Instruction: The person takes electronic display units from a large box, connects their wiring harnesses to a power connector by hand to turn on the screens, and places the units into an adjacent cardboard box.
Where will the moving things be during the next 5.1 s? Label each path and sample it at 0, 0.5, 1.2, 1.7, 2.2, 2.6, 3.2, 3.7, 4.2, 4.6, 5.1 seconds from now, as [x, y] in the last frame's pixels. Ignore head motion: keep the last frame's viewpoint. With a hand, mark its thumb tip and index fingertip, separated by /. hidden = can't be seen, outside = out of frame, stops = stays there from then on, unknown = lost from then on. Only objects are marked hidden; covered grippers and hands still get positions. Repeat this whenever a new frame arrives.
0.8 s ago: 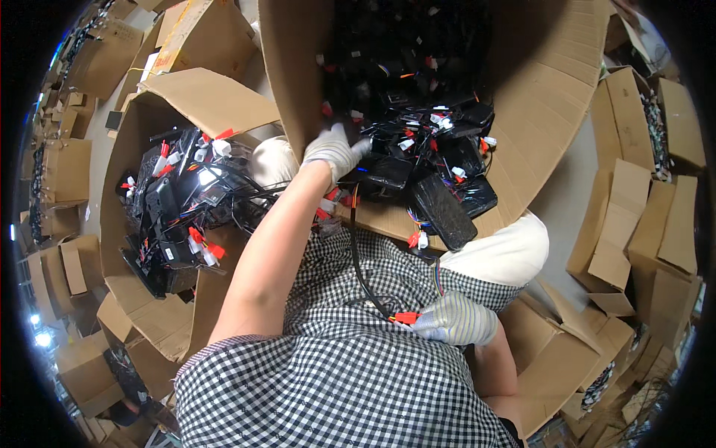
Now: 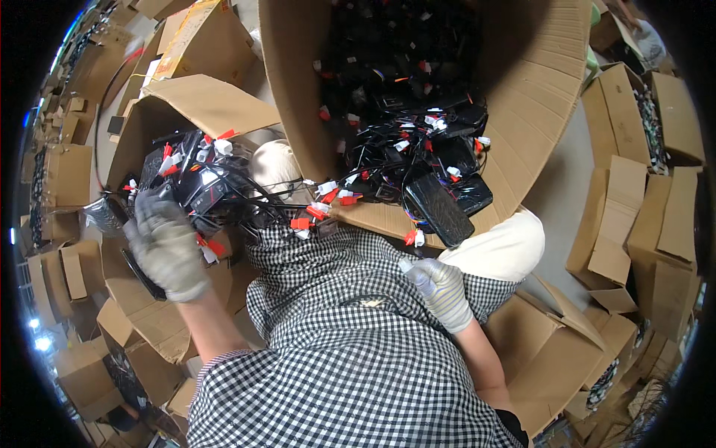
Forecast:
white power connector: [406, 267] [404, 273] [397, 265] [361, 309] [346, 322] [350, 320] [363, 283] [365, 278] [396, 266] [417, 253] [399, 268]
black display unit with wiring harness: [110, 213] [134, 222] [134, 222] [134, 222] [134, 222] [134, 222] hidden hidden hidden hidden hidden
black display unit with wiring harness: hidden hidden hidden hidden [362, 162] [349, 148] [65, 258] [128, 255] stops
black display unit with wiring harness: [439, 209] [439, 209] [439, 209] [439, 209] [439, 209] [439, 209] [439, 209] [439, 209] [401, 205] [401, 205] [403, 198]
left hand: [129, 222]/[142, 191] [360, 202]/[356, 190] [346, 280]/[351, 255] [347, 320]/[351, 303] [365, 148]/[342, 146] [332, 145]/[322, 131] [69, 266]/[63, 243] [401, 155]/[392, 141] [346, 245]/[351, 230] [356, 258]/[374, 229] [378, 281]/[377, 284]
right hand: [409, 271]/[409, 271] [407, 278]/[409, 282] [403, 275]/[394, 272] [369, 312]/[376, 302] [353, 327]/[353, 324] [355, 325]/[356, 322] [369, 289]/[364, 286] [372, 285]/[366, 282] [402, 272]/[399, 273] [426, 261]/[419, 248] [406, 277]/[403, 274]

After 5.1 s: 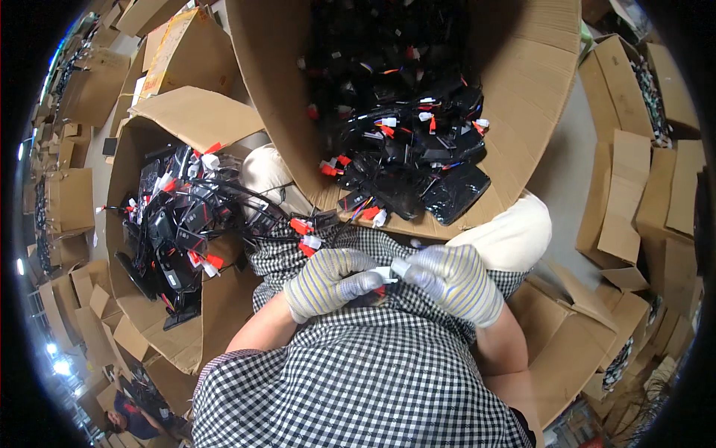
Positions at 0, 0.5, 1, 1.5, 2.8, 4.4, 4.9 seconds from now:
white power connector: [399, 268] [374, 321] [375, 325] [379, 273] [379, 242] [397, 264] hidden
black display unit with wiring harness: [398, 195] [403, 194] [360, 171] [105, 255] [121, 288] hidden hidden
black display unit with wiring harness: [456, 194] [456, 194] [456, 194] [456, 194] [396, 194] [116, 262] [148, 285]
left hand: [379, 282]/[380, 284] [377, 194]/[373, 196] [349, 171]/[335, 147] [108, 281]/[105, 262] [357, 254]/[379, 231] [146, 281]/[137, 264] [222, 279]/[177, 262]
right hand: [407, 276]/[404, 273] [384, 326]/[375, 320] [384, 332]/[377, 322] [382, 278]/[388, 285] [384, 249]/[384, 244] [399, 267]/[404, 272] [400, 204]/[404, 202]

